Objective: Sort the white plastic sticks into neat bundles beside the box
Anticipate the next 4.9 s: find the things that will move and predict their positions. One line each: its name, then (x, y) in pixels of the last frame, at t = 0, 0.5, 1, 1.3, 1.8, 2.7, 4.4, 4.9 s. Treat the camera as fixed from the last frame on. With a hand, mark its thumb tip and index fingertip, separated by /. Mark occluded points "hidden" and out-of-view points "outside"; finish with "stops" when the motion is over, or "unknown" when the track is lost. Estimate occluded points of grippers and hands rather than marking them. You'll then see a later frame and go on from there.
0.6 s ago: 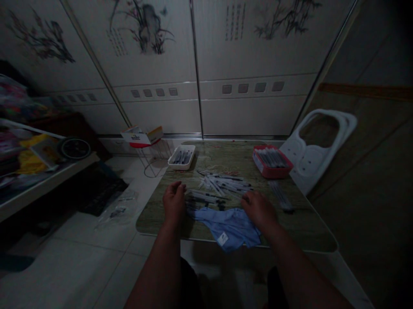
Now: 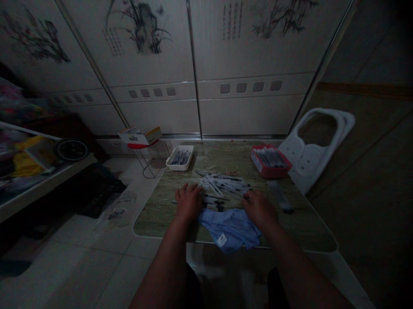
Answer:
clear plastic pen barrel: hidden hidden hidden hidden (189, 178) (188, 185) (211, 191) (202, 187)
left hand: (200, 198)/(205, 190) (200, 197)/(204, 193) (201, 196)/(205, 193) (202, 195)/(204, 193) (191, 182)/(190, 177) (189, 184)/(187, 181) (210, 188)/(207, 186) (201, 186)/(199, 186)
right hand: (245, 200)/(245, 200) (246, 196)/(244, 195) (245, 196)/(243, 195) (245, 195)/(244, 195) (239, 202)/(236, 201) (230, 205)/(224, 199) (226, 186)/(230, 180) (233, 196)/(231, 196)

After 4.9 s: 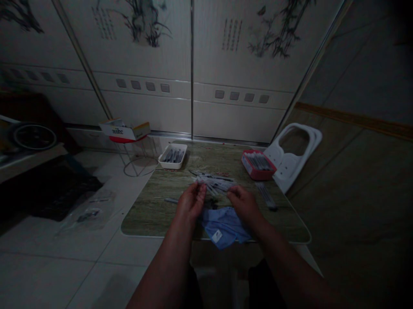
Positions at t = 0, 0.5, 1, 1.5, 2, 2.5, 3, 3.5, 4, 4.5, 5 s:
clear plastic pen barrel: (199, 185) (199, 186) (200, 185) (204, 186) (207, 185) (208, 186) (210, 186) (211, 186) (214, 186) stops
left hand: (198, 184)/(196, 183) (197, 184)/(195, 183) (198, 184)/(197, 183) (201, 184)/(200, 183) (202, 184)/(200, 184) (203, 184)/(200, 184) (204, 184)/(201, 185) (206, 184)/(203, 184) (210, 184)/(205, 184) stops
right hand: (229, 193)/(227, 193) (218, 200)/(216, 202) (220, 201)/(218, 201) (223, 189)/(222, 188) (219, 189)/(219, 187) (220, 190)/(218, 187) (221, 190)/(219, 187) (222, 187)/(221, 189) (227, 185)/(228, 194) (229, 186)/(225, 188) (224, 190)/(222, 189)

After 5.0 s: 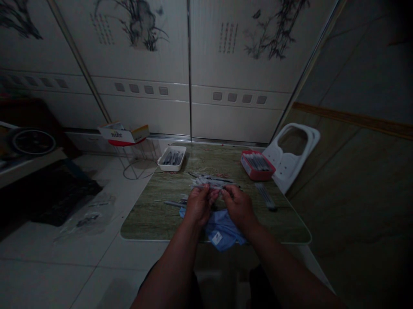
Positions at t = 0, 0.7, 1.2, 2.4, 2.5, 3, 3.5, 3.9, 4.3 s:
clear plastic pen barrel: (214, 189) (216, 189) (218, 189) (218, 191) (218, 191) (219, 191) (222, 193) stops
left hand: (210, 185)/(207, 186) (211, 185)/(208, 187) (213, 187)/(211, 187) (214, 188)/(212, 187) (214, 188)/(212, 187) (215, 188)/(213, 190) (219, 192)/(216, 189) stops
right hand: (224, 192)/(222, 191) (226, 191)/(225, 191) (228, 188)/(227, 194) (232, 187)/(229, 200) (231, 188)/(229, 199) (231, 192)/(231, 199) (234, 189)/(231, 200) (233, 191)/(234, 203) (235, 190)/(233, 202)

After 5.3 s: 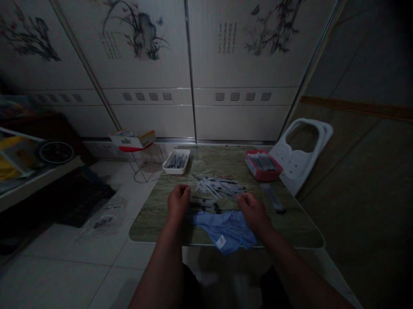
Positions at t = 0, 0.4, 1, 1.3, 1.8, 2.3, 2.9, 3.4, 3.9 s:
clear plastic pen barrel: (234, 197) (235, 194) (234, 194) (226, 197) (223, 196) (224, 195) (228, 196) (228, 197) (236, 195)
left hand: (190, 188)/(191, 189) (198, 189)/(196, 189) (200, 183)/(199, 176) (206, 183)/(204, 182) (211, 186)/(209, 185) (216, 187)/(214, 186) (222, 188)/(219, 188) (223, 188)/(219, 188) (224, 192)/(217, 184)
right hand: (239, 197)/(238, 202) (240, 195)/(239, 201) (241, 198)/(240, 203) (235, 203)/(234, 208) (234, 202)/(233, 206) (233, 203)/(230, 201) (235, 203)/(232, 203) (235, 203)/(231, 203) (243, 199)/(238, 201)

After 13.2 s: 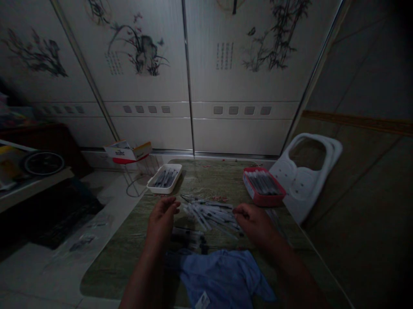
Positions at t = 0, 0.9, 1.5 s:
left hand: (178, 202)/(176, 199) (195, 217)/(197, 212) (196, 216)/(199, 212)
right hand: (238, 217)/(232, 215) (236, 228)/(233, 228) (231, 227)/(230, 228)

